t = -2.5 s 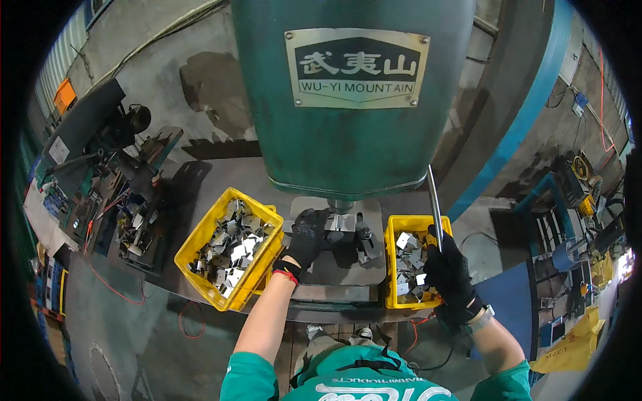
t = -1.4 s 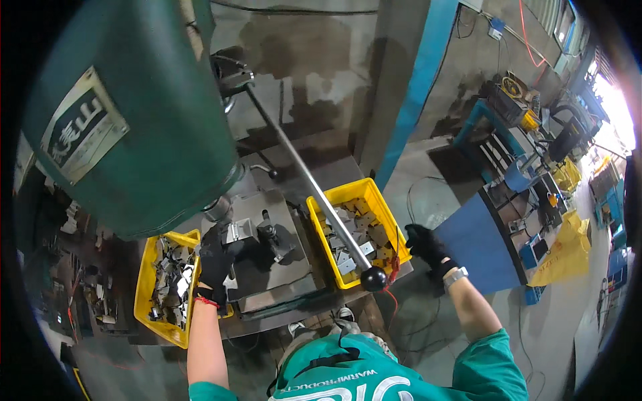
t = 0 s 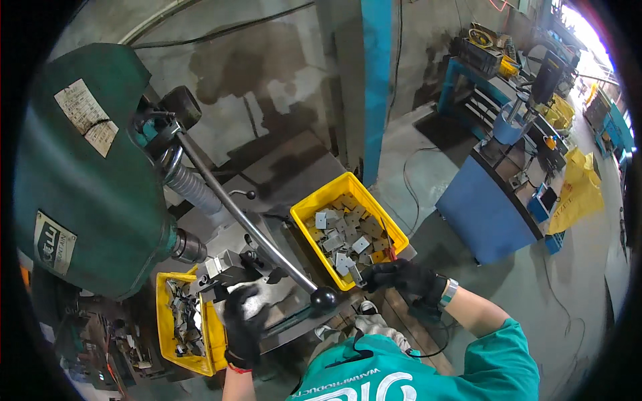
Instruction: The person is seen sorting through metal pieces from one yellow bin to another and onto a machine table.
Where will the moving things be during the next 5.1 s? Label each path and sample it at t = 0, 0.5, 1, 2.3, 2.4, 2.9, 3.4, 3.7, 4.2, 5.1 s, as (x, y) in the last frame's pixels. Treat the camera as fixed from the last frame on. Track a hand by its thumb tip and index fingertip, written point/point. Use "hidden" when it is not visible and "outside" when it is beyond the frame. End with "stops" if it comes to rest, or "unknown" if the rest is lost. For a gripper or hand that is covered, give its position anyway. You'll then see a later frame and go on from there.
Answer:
red air blow gun: (389, 251) (389, 251) (389, 251) (389, 251) (389, 251) (389, 251) (389, 251) (390, 251) (395, 250) (400, 231)
folded metal plate with hole: (356, 275) (346, 292) (359, 292) (339, 281) (333, 277) (323, 272) (322, 283) (315, 287) (314, 301) (312, 303)
left hand: (268, 308)/(253, 290) (357, 305)/(347, 291) (375, 306)/(359, 300) (323, 268)/(346, 273) (315, 265)/(337, 269) (308, 265)/(328, 271) (311, 275)/(323, 277) (323, 292)/(322, 284) (324, 306)/(320, 296) (321, 309)/(315, 295)
right hand: (378, 282)/(362, 279) (366, 303)/(351, 298) (379, 305)/(364, 295) (388, 300)/(376, 292) (389, 301)/(377, 294) (388, 300)/(376, 294) (401, 284)/(394, 275) (374, 277)/(367, 267) (398, 256)/(402, 245) (405, 230)/(404, 228)

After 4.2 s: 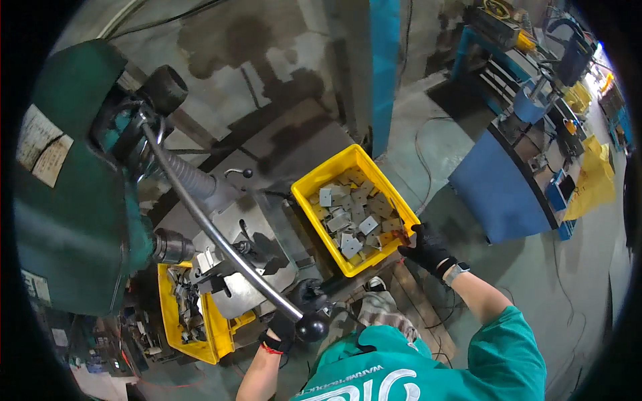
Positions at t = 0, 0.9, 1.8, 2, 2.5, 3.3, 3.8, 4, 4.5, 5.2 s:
red air blow gun: (405, 235) (411, 212) (407, 208) stops
folded metal plate with hole: (316, 292) (313, 295) hidden hidden (325, 286) (360, 276) (353, 279) (351, 280) (345, 282) (351, 280)
folded metal plate with hole: hidden hidden hidden hidden (358, 245) (363, 272) (361, 276) (358, 276) (353, 284) (361, 277)
left hand: (326, 298)/(322, 285) (322, 302)/(316, 285) (317, 279)/(328, 277) (313, 286)/(324, 282) (333, 294)/(328, 277) (369, 285)/(360, 263) (367, 287)/(360, 266) (366, 288)/(357, 266) (343, 272)/(349, 270) (338, 269)/(355, 273)
right hand: (408, 241)/(414, 229) (416, 212)/(416, 209) (373, 225)/(370, 222) (365, 224)/(363, 221) (360, 259)/(356, 243) (367, 288)/(357, 268) (365, 291)/(356, 274) (362, 292)/(355, 276) (356, 279)/(353, 282) (353, 271)/(353, 282)

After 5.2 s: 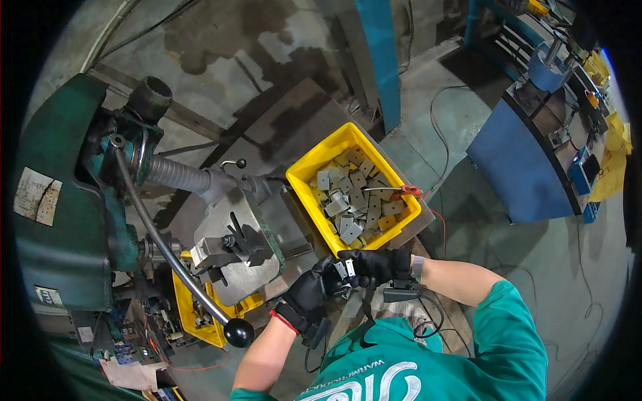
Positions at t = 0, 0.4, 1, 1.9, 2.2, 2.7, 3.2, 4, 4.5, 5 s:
folded metal plate with hole: (340, 271) (340, 282) (317, 277) (307, 298) (312, 297) (325, 280) (327, 277) (334, 284) (331, 286) (330, 279)
folded metal plate with hole: (350, 268) (343, 280) hidden hidden hidden hidden hidden hidden hidden hidden
folded metal plate with hole: hidden hidden hidden hidden (351, 220) (357, 251) (364, 248) (352, 262) (351, 256) (344, 267)
left hand: (326, 259)/(346, 262) (329, 268)/(343, 271) (307, 270)/(317, 260) (303, 292)/(314, 277) (309, 287)/(318, 271) (332, 279)/(335, 266) (336, 273)/(338, 264) (337, 256)/(350, 264) (338, 262)/(347, 266) (337, 278)/(337, 266)
right hand: (342, 262)/(341, 273) (336, 269)/(346, 276) (354, 233)/(355, 230) (376, 190)/(377, 186) (354, 214)/(355, 212) (366, 255)/(363, 246) (371, 245)/(372, 248) (356, 258)/(350, 270) (354, 250)/(355, 259) (356, 273)/(356, 265)

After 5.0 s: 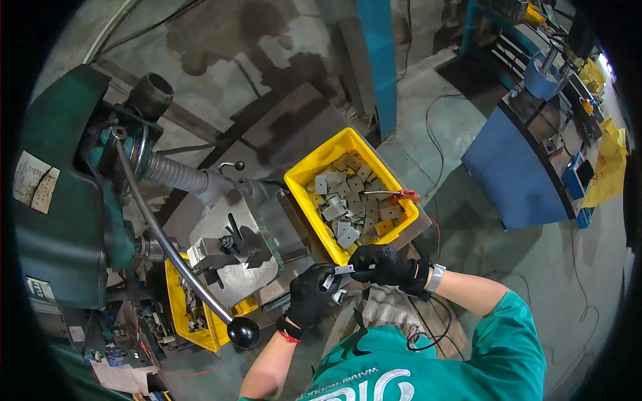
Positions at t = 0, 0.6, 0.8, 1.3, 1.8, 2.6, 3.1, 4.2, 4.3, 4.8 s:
folded metal plate with hole: (329, 282) (323, 283) (319, 288) (310, 300) (293, 316) (321, 290) (327, 287) (336, 297) (333, 298) (317, 305)
folded metal plate with hole: hidden hidden hidden hidden hidden (346, 251) (359, 243) (339, 283) hidden hidden
left hand: (337, 281)/(336, 268) (329, 275)/(322, 266) (325, 271)/(323, 265) (304, 287)/(314, 286) (288, 303)/(296, 298) (320, 274)/(327, 263) (331, 269)/(338, 260) (330, 284)/(345, 277) (339, 291)/(346, 281) (322, 298)/(326, 287)
right hand: (356, 276)/(356, 267) (351, 275)/(355, 270) (332, 279)/(338, 275) (358, 221)/(361, 203) (360, 194)/(358, 190) (350, 257)/(354, 244) (357, 248)/(360, 241) (342, 281)/(341, 275) (345, 287)/(344, 275) (387, 222)/(387, 220)

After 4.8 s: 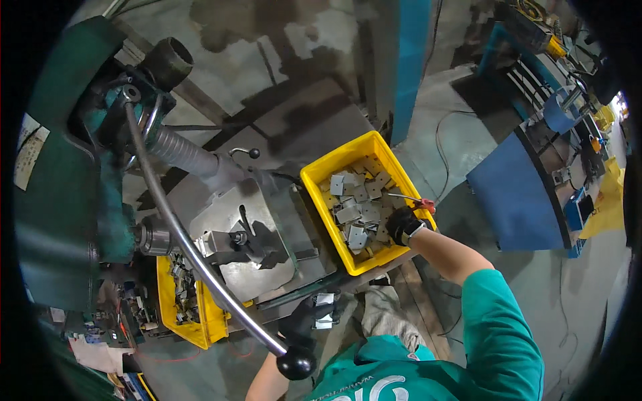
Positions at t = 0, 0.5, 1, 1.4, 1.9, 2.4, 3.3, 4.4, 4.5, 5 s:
folded metal plate with hole: (324, 312) (310, 316) (349, 292) (355, 285) (362, 282) (345, 292) (346, 298) (314, 314) (308, 318) (305, 321)
folded metal plate with hole: hidden (377, 236) (391, 267) (395, 268) (380, 277) (373, 281) (367, 269) hidden hidden hidden
left hand: (331, 305)/(334, 293) (315, 308)/(318, 300) (362, 292)/(363, 274) (372, 291)/(369, 270) (378, 281)/(372, 265) (349, 273)/(362, 268) (352, 273)/(364, 272) (305, 301)/(317, 297) (301, 304)/(316, 301) (296, 308)/(312, 306)
right hand: (396, 231)/(396, 229) (384, 247)/(380, 236) (385, 288)/(384, 264) (388, 290)/(389, 267) (382, 294)/(382, 282) (382, 285)/(371, 270) (376, 275)/(367, 268) (390, 251)/(388, 247) (401, 232)/(400, 229) (415, 253)/(416, 253)

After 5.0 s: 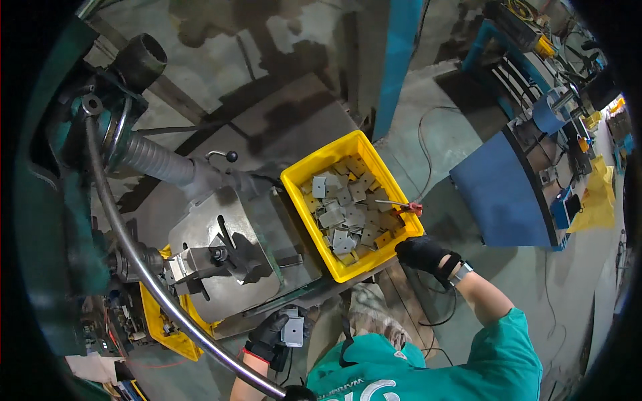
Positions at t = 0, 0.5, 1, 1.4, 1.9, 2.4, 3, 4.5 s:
red air blow gun: (410, 208) (410, 208) (404, 193) (372, 136) stops
folded metal plate with hole: (293, 330) (296, 324) (299, 329) (299, 333) (304, 333) (314, 331) (305, 340) (329, 299)
left hand: (283, 318)/(299, 314) (295, 323)/(302, 310) (300, 329)/(305, 315) (301, 334)/(301, 317) (308, 333)/(310, 320) (316, 329)/(316, 314) (307, 339)/(307, 325) (323, 285)/(338, 282)
right hand: (402, 257)/(404, 256) (426, 228)/(425, 216) (414, 197)/(407, 190) (377, 140)/(374, 137) (406, 157)/(398, 146) (403, 226)/(399, 226) (371, 244)/(370, 244) (363, 285)/(360, 287)

